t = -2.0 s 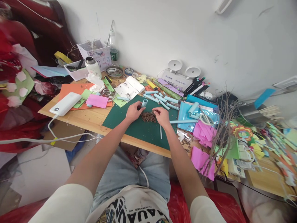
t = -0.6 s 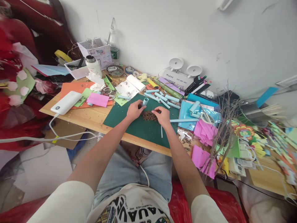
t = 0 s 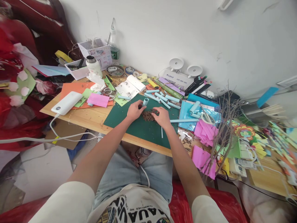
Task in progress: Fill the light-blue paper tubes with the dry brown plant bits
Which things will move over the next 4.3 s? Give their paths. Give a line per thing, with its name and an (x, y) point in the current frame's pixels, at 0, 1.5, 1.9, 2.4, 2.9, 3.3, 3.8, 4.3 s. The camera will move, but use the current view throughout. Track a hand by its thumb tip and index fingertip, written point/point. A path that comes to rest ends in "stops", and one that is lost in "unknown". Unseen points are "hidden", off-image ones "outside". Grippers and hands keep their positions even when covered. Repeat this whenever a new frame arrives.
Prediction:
right hand: (152, 113)/(152, 109) (152, 99)/(152, 98) (149, 98)/(146, 101) (150, 105)/(145, 102) (154, 113)/(152, 111) (156, 109)/(156, 111) (155, 111)/(153, 112) (158, 110)/(156, 110)

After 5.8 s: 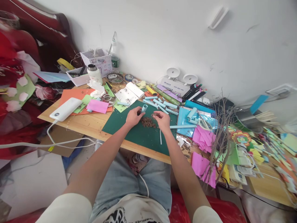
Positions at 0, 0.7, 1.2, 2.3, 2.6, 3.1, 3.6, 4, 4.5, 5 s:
right hand: (154, 116)/(153, 113) (154, 108)/(154, 107) (147, 104)/(147, 104) (145, 109)/(144, 105) (147, 105)/(145, 106) (151, 109)/(146, 107) (149, 110)/(144, 108) (150, 109)/(146, 106) (158, 107)/(155, 105) (150, 113)/(150, 111)

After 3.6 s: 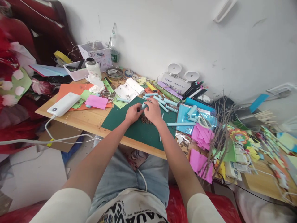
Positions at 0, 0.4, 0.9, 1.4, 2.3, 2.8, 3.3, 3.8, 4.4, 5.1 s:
thin pale rod: (160, 136) (160, 136) (160, 136) (160, 136) (161, 126) (169, 119) (164, 87) (149, 91) (149, 93) (147, 90)
right hand: (149, 107)/(144, 105) (150, 106)/(146, 102) (158, 104)/(155, 102) (150, 110)/(149, 108) (162, 110)/(163, 118) (165, 119)/(166, 125) (154, 95)/(152, 99) (149, 99)/(149, 103) stops

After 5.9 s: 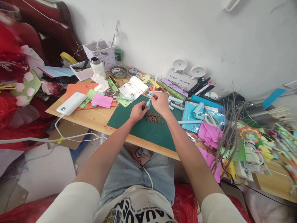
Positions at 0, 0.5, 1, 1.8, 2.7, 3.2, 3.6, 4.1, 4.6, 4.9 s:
short light-blue paper tube: (148, 105) (149, 104) (149, 105) (149, 104) (149, 105) (149, 104) (149, 105) (145, 105) (142, 110) (144, 103)
thin pale rod: (154, 87) (155, 87) (156, 88) (162, 85) (157, 88) (157, 89) (156, 90) (167, 86) (172, 92) (169, 93)
left hand: (149, 109)/(148, 107) (149, 109)/(148, 107) (149, 109)/(148, 107) (149, 109)/(148, 107) (149, 109)/(148, 107) (149, 109)/(148, 107) (149, 109)/(148, 107) (145, 109)/(146, 107) (142, 112)/(143, 109) (144, 108)/(144, 106)
right hand: (153, 96)/(153, 101) (155, 97)/(153, 100) (153, 96)/(152, 101) (154, 96)/(152, 101) (154, 97)/(152, 101) (154, 96)/(153, 102) (152, 97)/(152, 102) (159, 93)/(157, 96) (158, 99)/(158, 98) (157, 95)/(156, 96)

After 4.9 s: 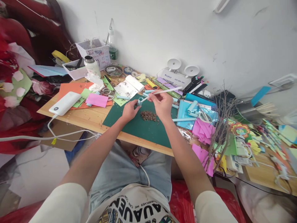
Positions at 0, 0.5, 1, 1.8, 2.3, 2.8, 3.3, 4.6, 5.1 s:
thin pale rod: (162, 92) (144, 92) (146, 87) (151, 88) (149, 88) (149, 90) (180, 91) (161, 135) (161, 135)
right hand: (151, 94)/(150, 95) (143, 95)/(142, 98) (142, 93)/(142, 96) (142, 92)/(141, 95) (142, 92)/(141, 96) (142, 93)/(141, 95) (164, 95)/(163, 96) (158, 118)/(155, 117) (156, 116)/(156, 117)

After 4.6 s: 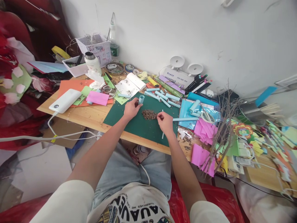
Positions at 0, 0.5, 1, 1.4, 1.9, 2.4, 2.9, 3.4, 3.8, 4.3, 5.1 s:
right hand: (159, 117)/(157, 116) (158, 114)/(157, 116) (159, 113)/(156, 112) (157, 115)/(153, 114) (156, 113)/(156, 116) (154, 114)/(151, 112) (159, 112)/(156, 111) (157, 115)/(155, 112) (157, 112)/(154, 112) stops

